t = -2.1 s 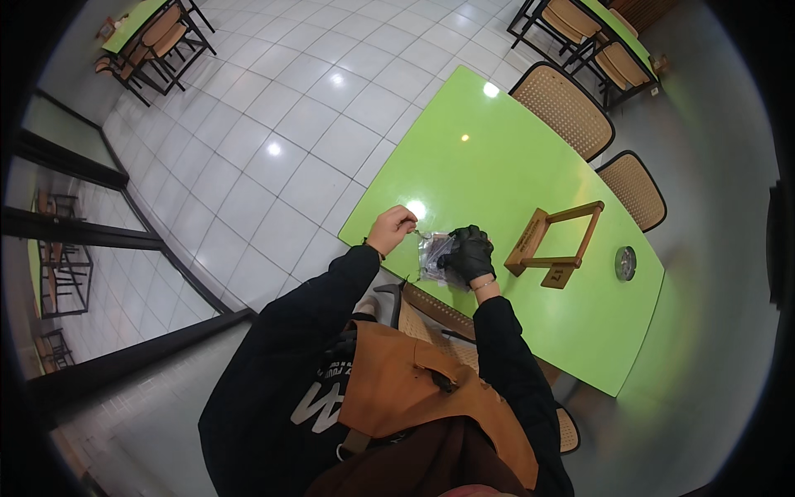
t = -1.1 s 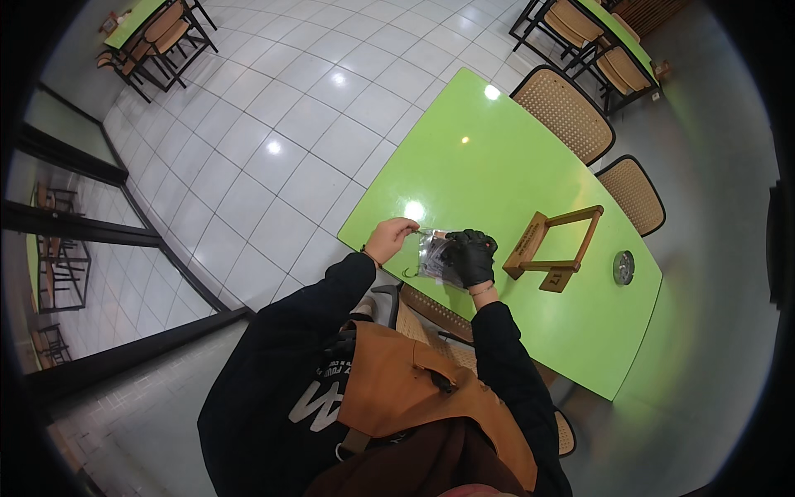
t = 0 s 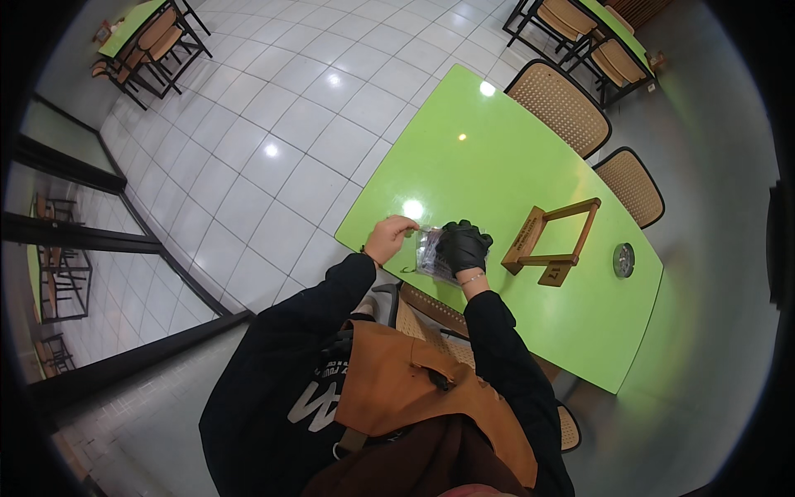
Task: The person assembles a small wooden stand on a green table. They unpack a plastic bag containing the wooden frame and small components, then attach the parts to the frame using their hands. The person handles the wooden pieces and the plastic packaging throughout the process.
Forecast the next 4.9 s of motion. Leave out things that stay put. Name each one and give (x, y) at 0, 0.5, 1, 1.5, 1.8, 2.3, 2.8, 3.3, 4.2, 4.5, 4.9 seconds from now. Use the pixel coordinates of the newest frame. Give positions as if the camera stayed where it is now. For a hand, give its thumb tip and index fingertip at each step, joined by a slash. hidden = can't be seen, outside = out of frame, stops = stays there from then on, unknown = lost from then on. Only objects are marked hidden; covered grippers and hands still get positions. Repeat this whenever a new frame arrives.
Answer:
left hand: (405, 230)/(414, 225) (424, 239)/(427, 228) (425, 246)/(427, 233) (424, 242)/(424, 234) (426, 240)/(424, 234) (425, 242)/(420, 237) (428, 242)/(422, 239) (429, 241)/(423, 238) (410, 228)/(422, 227) stops
right hand: (445, 242)/(449, 233) (453, 243)/(454, 235) (442, 266)/(455, 234) (443, 266)/(454, 245) (443, 261)/(450, 237) (441, 260)/(450, 237) (443, 262)/(452, 243) (443, 262)/(452, 245) (446, 239)/(448, 231) (447, 239)/(449, 232) (454, 245)/(458, 232)

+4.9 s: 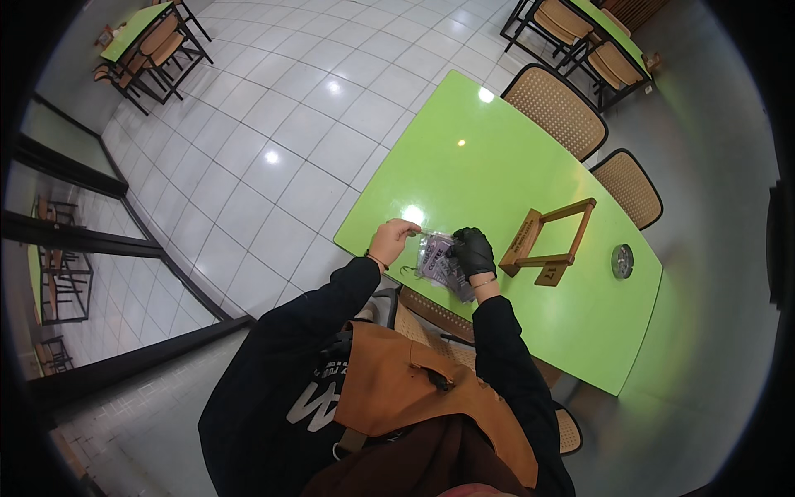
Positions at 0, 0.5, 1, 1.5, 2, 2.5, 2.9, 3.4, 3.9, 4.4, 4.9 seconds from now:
bunch of laminated menu cards: (443, 260) (444, 259) (447, 260) (447, 257) (446, 257) (446, 257) (443, 257) (441, 256) (438, 256) (451, 258) (462, 251)
open metal binder ring: (407, 270) (408, 268) (409, 270) (407, 262) (406, 262) (405, 264) (406, 263) (405, 263) (405, 265) (412, 257) (449, 263)
left hand: (405, 232)/(416, 229) (407, 230)/(417, 228) (406, 230)/(415, 227) (406, 233)/(419, 230) (408, 233)/(420, 230) (406, 231)/(418, 228) (407, 231)/(420, 228) (408, 231)/(418, 228) (409, 230)/(417, 226) (408, 228)/(412, 226) (440, 227)/(449, 229)
right hand: (452, 248)/(456, 235) (440, 270)/(460, 240) (451, 281)/(480, 249) (463, 256)/(471, 246) (459, 254)/(469, 243) (462, 239)/(457, 234) (448, 234)/(449, 226) (453, 236)/(442, 227) (446, 238)/(444, 227) (422, 276)/(419, 268) (467, 271)/(463, 268)

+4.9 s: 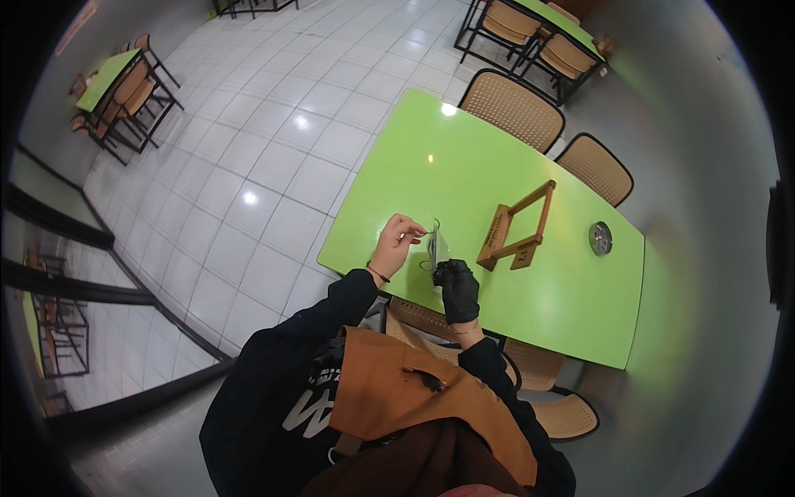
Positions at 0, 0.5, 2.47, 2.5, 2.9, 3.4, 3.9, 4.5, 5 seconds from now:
bunch of laminated menu cards: (437, 252) (439, 279) (500, 250) (500, 250) (501, 251) (497, 247) (498, 256) stops
single laminated menu card: hidden hidden (421, 162) (421, 162) (421, 162) (421, 162) (421, 162) (399, 160) (350, 168)
left hand: (413, 234)/(422, 233) (451, 247)/(452, 246) (512, 216)/(527, 208) (511, 216)/(527, 209) (508, 218)/(525, 212) (506, 219)/(523, 213) (514, 222)/(518, 218) (400, 169)/(390, 154) (350, 170)/(334, 161)
right hand: (445, 269)/(441, 268) (469, 259)/(464, 255) (519, 224)/(524, 220) (520, 224)/(525, 220) (517, 224)/(521, 219) (513, 223)/(515, 214) (517, 228)/(516, 228) (524, 243)/(526, 237) (526, 242)/(525, 240)

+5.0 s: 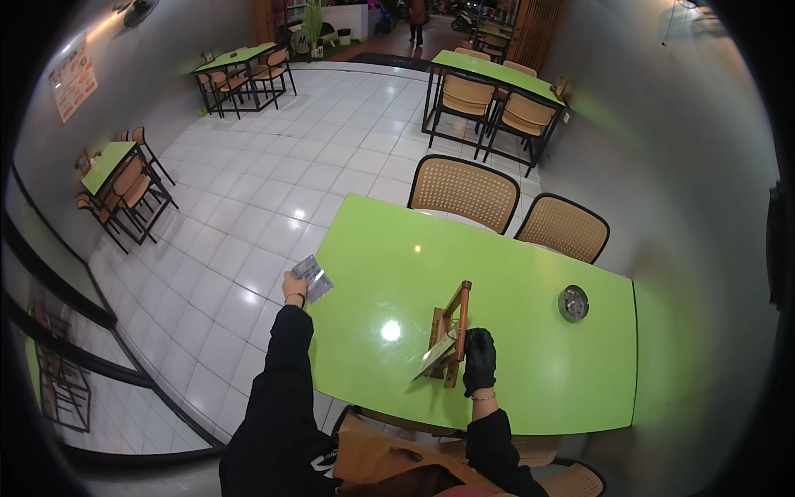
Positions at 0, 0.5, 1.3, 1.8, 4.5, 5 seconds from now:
wooden menu stand: (452, 333) (438, 352) (457, 334) (452, 350) (436, 371) (450, 380)
bunch of laminated menu cards: (436, 357) (427, 359) (443, 350) (453, 344) (448, 376) (437, 394)
single laminated menu card: (311, 278) (483, 339) (447, 341) (416, 358) (432, 405) (439, 408)
left hand: (311, 281)/(296, 273) (471, 310)/(477, 301) (424, 328)/(414, 324) (398, 328)/(400, 326) (420, 380)/(402, 371) (426, 379)/(442, 362)
right hand: (468, 339)/(467, 337) (463, 328)/(460, 318) (416, 339)/(423, 328) (424, 336)/(431, 331) (420, 379)/(418, 375) (429, 371)/(428, 364)

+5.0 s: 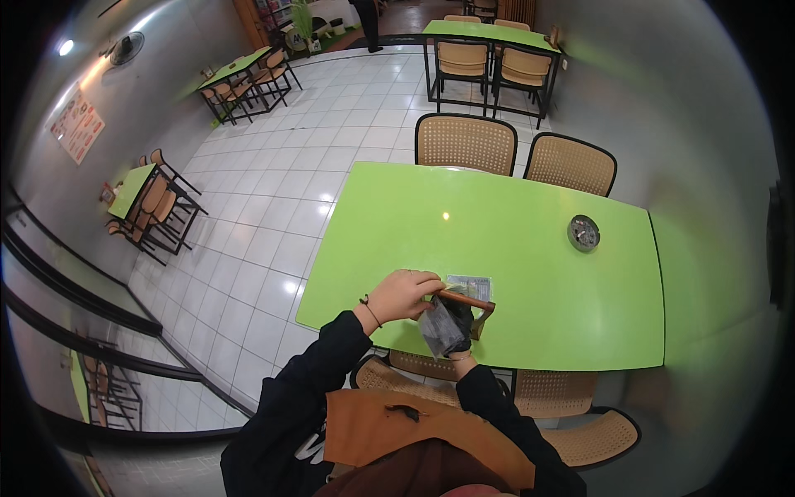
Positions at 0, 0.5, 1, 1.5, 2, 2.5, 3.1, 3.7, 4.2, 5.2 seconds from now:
wooden menu stand: (457, 309) (455, 306) (455, 304) (455, 302) (454, 306) (449, 295) stops
bunch of laminated menu cards: (450, 328) (435, 324) (443, 317) (431, 339) (442, 310) (442, 299) (437, 301) (442, 299) (439, 300) (431, 298)
single laminated menu card: (440, 329) (431, 327) (439, 319) (428, 343) hidden hidden hidden hidden hidden hidden
single laminated menu card: (470, 290) (470, 290) (470, 290) (470, 290) (470, 290) (470, 290) (472, 274) (479, 274) (521, 333) (472, 337)
left hand: (430, 306)/(442, 286) (430, 301)/(439, 288) (433, 300)/(443, 287) (431, 297)/(435, 294) (433, 294)/(433, 292) (419, 284)/(419, 282) (415, 286)/(412, 284) stops
right hand: (439, 305)/(438, 299) (436, 325)/(437, 309) (453, 309)/(451, 302) (450, 311)/(452, 307) (469, 317)/(474, 312) (474, 289)/(495, 277) (481, 281)/(489, 276) (472, 281)/(489, 277) (493, 316)/(490, 312) (446, 307)/(448, 305)

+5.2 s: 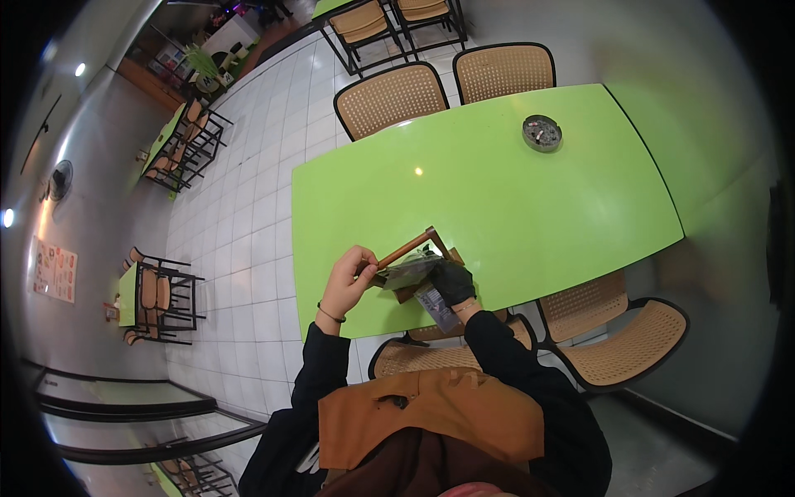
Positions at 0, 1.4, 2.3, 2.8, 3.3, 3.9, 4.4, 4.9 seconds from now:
single laminated menu card: (436, 307) (404, 350) (387, 361) (373, 362) (407, 356) (473, 322) (396, 383) (292, 374)
open metal binder ring: hidden (439, 279) (441, 284) (438, 280) (443, 288) (497, 243) (482, 256) hidden
left hand: (375, 267)/(372, 265) (395, 284)/(384, 259) (400, 292)/(389, 257) (402, 284)/(385, 254) (405, 283)/(389, 253) (406, 282)/(390, 251) stops
right hand: (431, 269)/(432, 266) (456, 278)/(456, 279) (461, 278)/(460, 279) (459, 277)/(457, 278) (459, 285)/(459, 285) (503, 256)/(510, 242) (455, 337)/(451, 324) (442, 284)/(439, 280)

